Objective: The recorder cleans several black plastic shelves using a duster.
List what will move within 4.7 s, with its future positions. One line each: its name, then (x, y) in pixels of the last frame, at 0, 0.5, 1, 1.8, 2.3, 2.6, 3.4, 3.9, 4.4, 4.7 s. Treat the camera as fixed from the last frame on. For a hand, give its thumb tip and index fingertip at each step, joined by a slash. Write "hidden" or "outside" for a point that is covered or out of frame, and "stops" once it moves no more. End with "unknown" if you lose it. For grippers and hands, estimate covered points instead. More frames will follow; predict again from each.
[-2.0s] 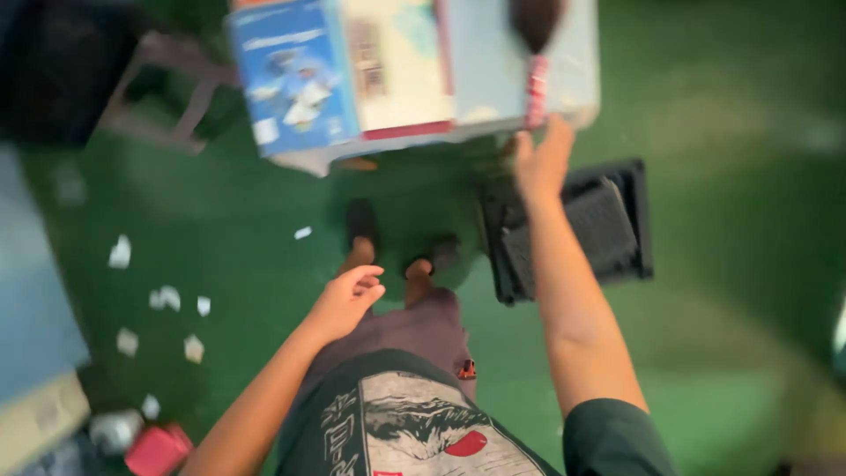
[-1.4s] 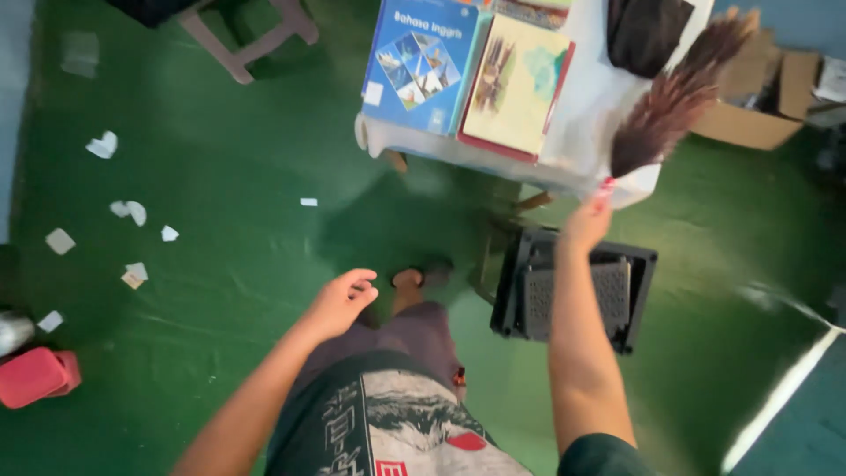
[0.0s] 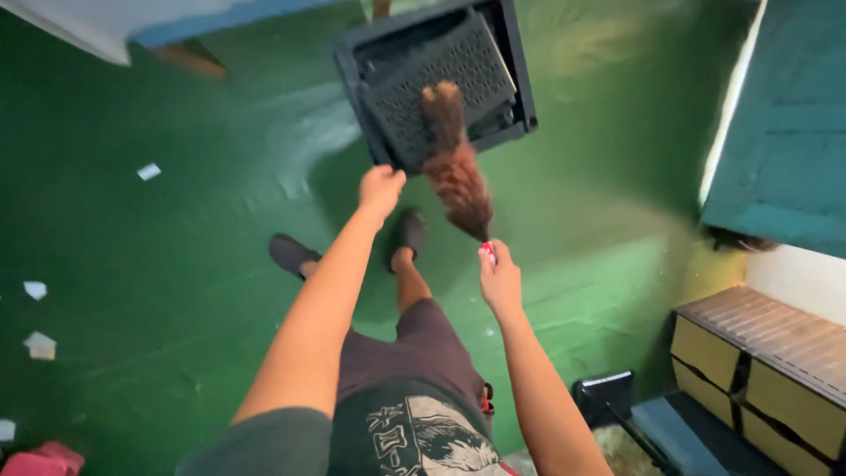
brown feather duster with red handle: (457, 178) (464, 165) (313, 218) (103, 463) (143, 457) (218, 391) (241, 394) outside outside outside
black perforated plastic shelf panel: (436, 93) (436, 71) (233, 205) outside outside outside outside outside outside outside
left hand: (403, 175)/(395, 177) (402, 129)/(398, 127) (220, 257)/(209, 239) outside outside outside outside outside outside outside
right hand: (481, 251)/(487, 247) (510, 230)/(512, 223) (409, 254)/(418, 249) (180, 461)/(203, 429) (266, 435)/(281, 405) (334, 408)/(344, 387) (351, 425)/(345, 399) outside/(267, 461) outside outside/(246, 464)

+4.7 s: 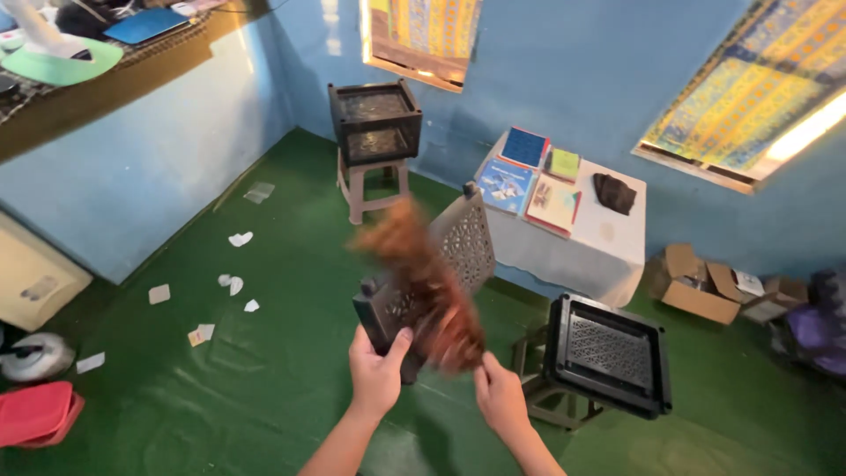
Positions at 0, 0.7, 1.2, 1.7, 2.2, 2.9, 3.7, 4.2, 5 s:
brown feather duster with red handle: (436, 301) (584, 319) (507, 343) (493, 306) (489, 289) (468, 302) (474, 319) (473, 317) (432, 360)
black perforated plastic shelf panel: (427, 284) (468, 339) (407, 327) (451, 279) (434, 270) (403, 290) (389, 294) (393, 300) (397, 305)
left hand: (408, 332)/(398, 317) (407, 376)/(393, 342) (370, 357)/(365, 340) (397, 293)/(398, 285) (378, 283)/(389, 284) (351, 307)/(358, 304) (336, 318)/(350, 317) (356, 314)/(354, 312) (371, 349)/(382, 337)
right hand: (476, 363)/(482, 368) (519, 361)/(530, 370) (516, 426)/(517, 422) (509, 381)/(519, 393) (507, 358)/(519, 371) (488, 377)/(497, 390) (484, 396)/(493, 384) (482, 400)/(486, 394) (505, 406)/(508, 389)

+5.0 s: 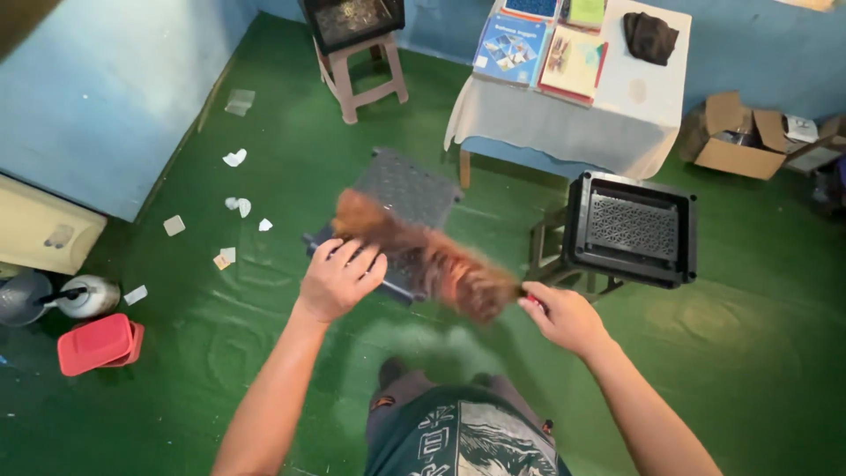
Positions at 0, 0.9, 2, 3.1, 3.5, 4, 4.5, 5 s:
brown feather duster with red handle: (443, 268) (498, 206) (435, 238) (443, 226) (427, 247) (420, 272) (399, 248) (331, 237)
black perforated plastic shelf panel: (393, 221) (422, 269) (369, 247) (349, 224) (377, 226) (389, 222) (360, 228) (267, 274)
left hand: (373, 271)/(381, 258) (403, 316)/(409, 306) (350, 278)/(339, 279) (288, 257)/(297, 241) (305, 256)/(311, 243) (323, 247)/(323, 234) (318, 256)/(308, 241) (251, 325)/(235, 309)
right hand: (522, 305)/(524, 288) (472, 276)/(487, 283) (495, 302)/(503, 292) (481, 308)/(490, 308) (493, 304)/(500, 298) (485, 331)/(492, 321) (467, 314)/(474, 305) (415, 293)/(418, 279)

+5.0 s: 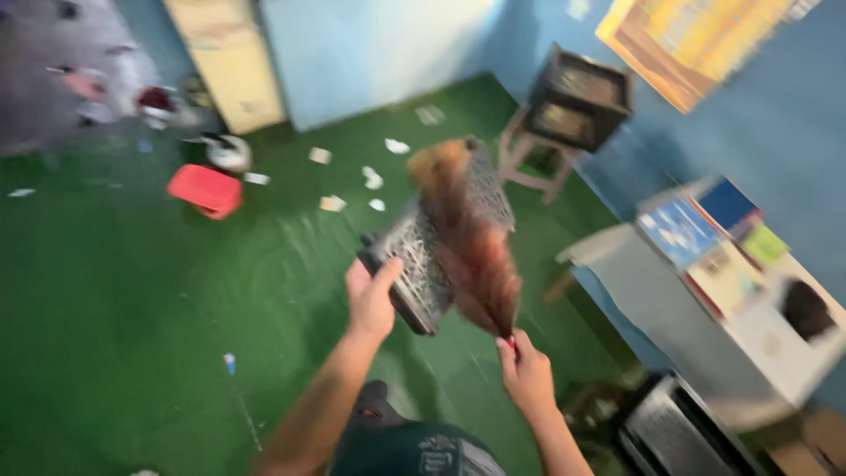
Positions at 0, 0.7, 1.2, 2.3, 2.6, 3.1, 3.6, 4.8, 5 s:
brown feather duster with red handle: (473, 251) (382, 218) (397, 228) (426, 261) (462, 253) (469, 271) (494, 322) outside outside
black perforated plastic shelf panel: (436, 238) (304, 260) (367, 314) (379, 245) (412, 227) (459, 223) (503, 274) outside outside
left hand: (397, 261)/(395, 243) (287, 315)/(277, 298) (351, 335)/(346, 323) (372, 265)/(361, 248) (411, 251)/(405, 241) (435, 227)/(438, 217) (479, 288)/(487, 272) outside outside
right hand: (501, 342)/(509, 334) (424, 301)/(432, 297) (431, 308)/(433, 312) (480, 336)/(487, 323) (497, 333)/(509, 320) (488, 353)/(500, 350) (480, 401)/(485, 414) outside outside

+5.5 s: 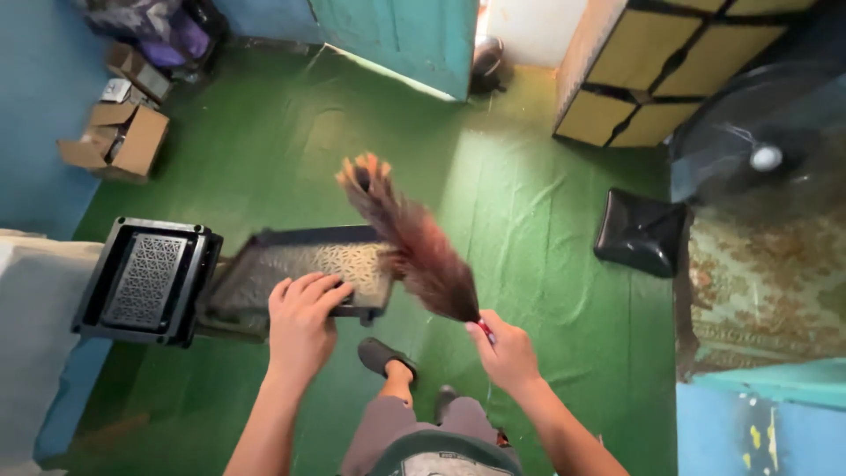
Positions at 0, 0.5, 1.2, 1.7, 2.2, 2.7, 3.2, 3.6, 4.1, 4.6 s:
brown feather duster with red handle: (423, 254) (342, 218) (258, 202) (225, 213) (192, 259) (160, 277) (115, 345) outside outside outside
black perforated plastic shelf panel: (307, 275) (277, 232) (199, 243) (141, 273) (161, 298) (158, 359) (231, 470) outside outside outside
left hand: (326, 314)/(348, 287) (290, 276)/(298, 267) (208, 271)/(196, 254) (165, 282)/(146, 292) (193, 306)/(174, 325) (208, 366)/(189, 392) outside outside outside outside
right hand: (472, 325)/(478, 320) (403, 261)/(415, 253) (320, 242)/(331, 242) (291, 222)/(305, 217) (275, 241)/(290, 233) (250, 265)/(268, 270) (213, 375)/(214, 356) (296, 472)/outside outside outside

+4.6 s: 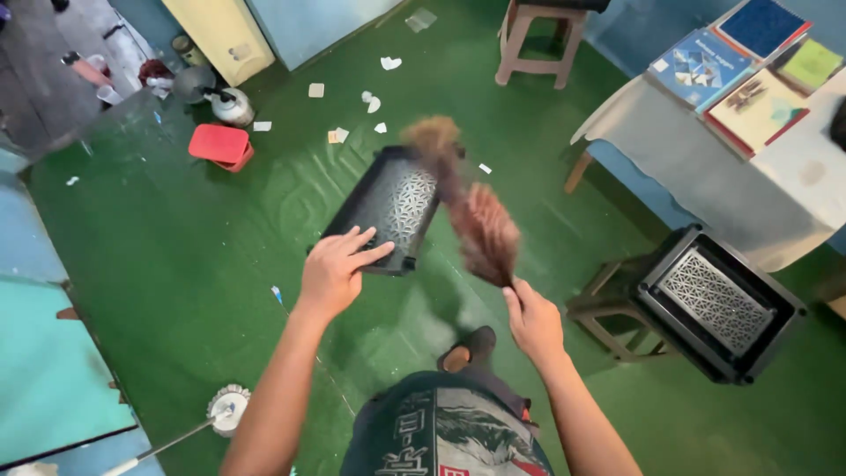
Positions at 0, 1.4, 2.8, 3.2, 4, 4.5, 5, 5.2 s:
brown feather duster with red handle: (476, 221) (534, 131) (458, 132) (531, 126) (466, 100) (440, 112) (421, 109) (503, 84)
black perforated plastic shelf panel: (390, 212) (458, 74) (493, 66) (472, 77) (390, 82) (374, 103) (385, 77) (396, 84)
left hand: (357, 262)/(387, 242) (426, 119)/(445, 103) (421, 73)/(444, 76) (409, 73)/(433, 78) (376, 113)/(367, 115) (353, 112)/(355, 112) (361, 104)/(352, 92) (364, 110)/(358, 98)
right hand: (507, 291)/(509, 279) (528, 202)/(533, 208) (492, 198)/(500, 195) (514, 194)/(520, 198) (494, 159)/(501, 156) (457, 175)/(464, 184) (453, 168)/(461, 174) (489, 136)/(477, 145)

